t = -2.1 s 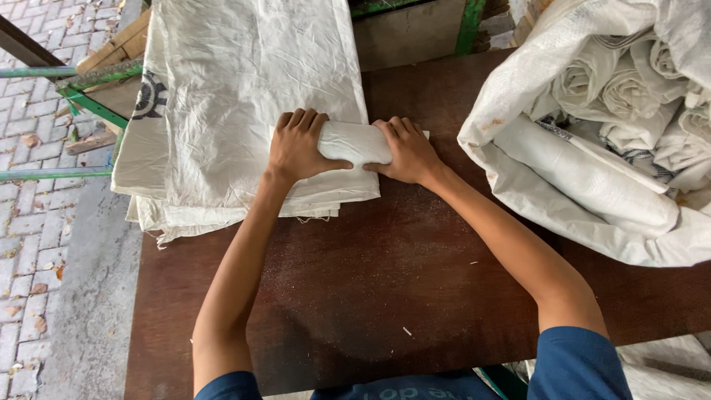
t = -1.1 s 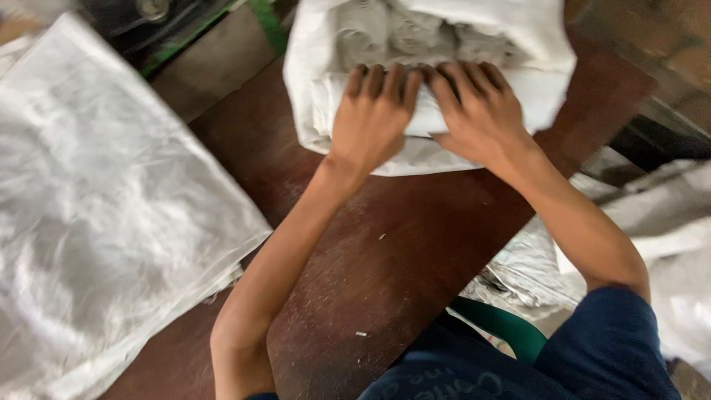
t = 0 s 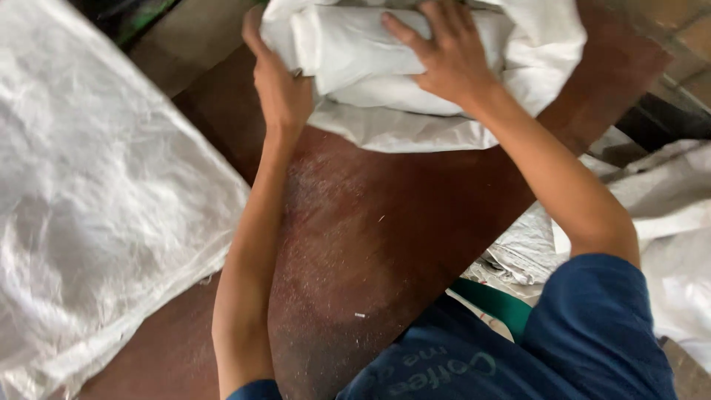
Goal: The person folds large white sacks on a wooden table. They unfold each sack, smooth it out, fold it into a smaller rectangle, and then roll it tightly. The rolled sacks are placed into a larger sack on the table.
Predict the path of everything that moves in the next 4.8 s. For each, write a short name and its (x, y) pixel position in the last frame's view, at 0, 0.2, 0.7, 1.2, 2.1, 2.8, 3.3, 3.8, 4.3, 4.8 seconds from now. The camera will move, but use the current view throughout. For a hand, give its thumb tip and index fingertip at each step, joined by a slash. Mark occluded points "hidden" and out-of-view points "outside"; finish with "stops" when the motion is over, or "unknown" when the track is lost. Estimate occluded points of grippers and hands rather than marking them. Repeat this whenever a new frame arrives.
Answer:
rolled white sack: (394, 44) (414, 60) (403, 65) (417, 53) (326, 107) stops
flat white woven sack: (94, 189) (94, 189) (94, 189) (94, 189) (113, 201) (123, 205) (154, 186) (149, 179) (139, 178) (119, 187)
left hand: (295, 69)/(246, 8) (276, 68)/(251, 22) (301, 63)/(318, 26) (294, 75)/(294, 48) (33, 269)/outside outside outside (78, 237)/(21, 236) (34, 249)/outside (32, 292)/outside
right hand: (408, 66)/(388, 25) (428, 80)/(409, 37) (407, 111)/(400, 30) (380, 56)/(373, 12) (193, 194)/(166, 157) (175, 151)/(167, 129) (188, 114)/(175, 92) (194, 130)/(177, 104) (181, 123)/(158, 67) (204, 130)/(148, 67)

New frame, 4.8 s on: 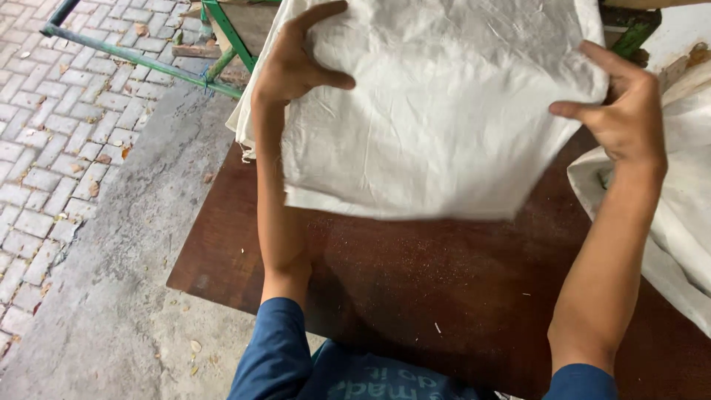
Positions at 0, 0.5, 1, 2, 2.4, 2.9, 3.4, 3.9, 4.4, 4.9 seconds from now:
flat white woven sack: (439, 89) (443, 92) (431, 75) (447, 92) (454, 91) (466, 142) (471, 159) stops
left hand: (350, 95)/(348, 13) (343, 66)/(319, 20) (326, 6)/outside (421, 177)/(443, 107) (405, 193)/(416, 171) (403, 232)/(429, 210) (419, 251)/(436, 238) (417, 246)/(438, 232) (415, 217)/(416, 214) (418, 241)/(428, 227)
right hand: (544, 115)/(577, 48) (585, 78)/(607, 69) (559, 76)/(580, 50) (489, 160)/(460, 155) (482, 173)/(462, 168) (463, 238)/(459, 231) (458, 258)/(459, 248) (460, 250)/(465, 242) (457, 261)/(468, 238) (473, 241)/(464, 228)

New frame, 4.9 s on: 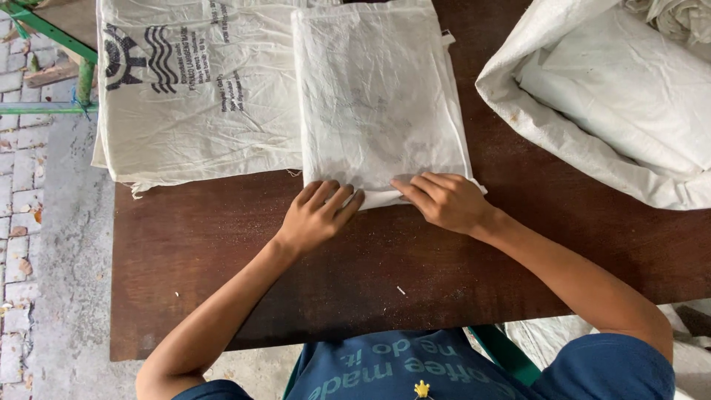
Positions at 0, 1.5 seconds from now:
left hand: (358, 210)/(361, 193) (359, 203)/(364, 175)

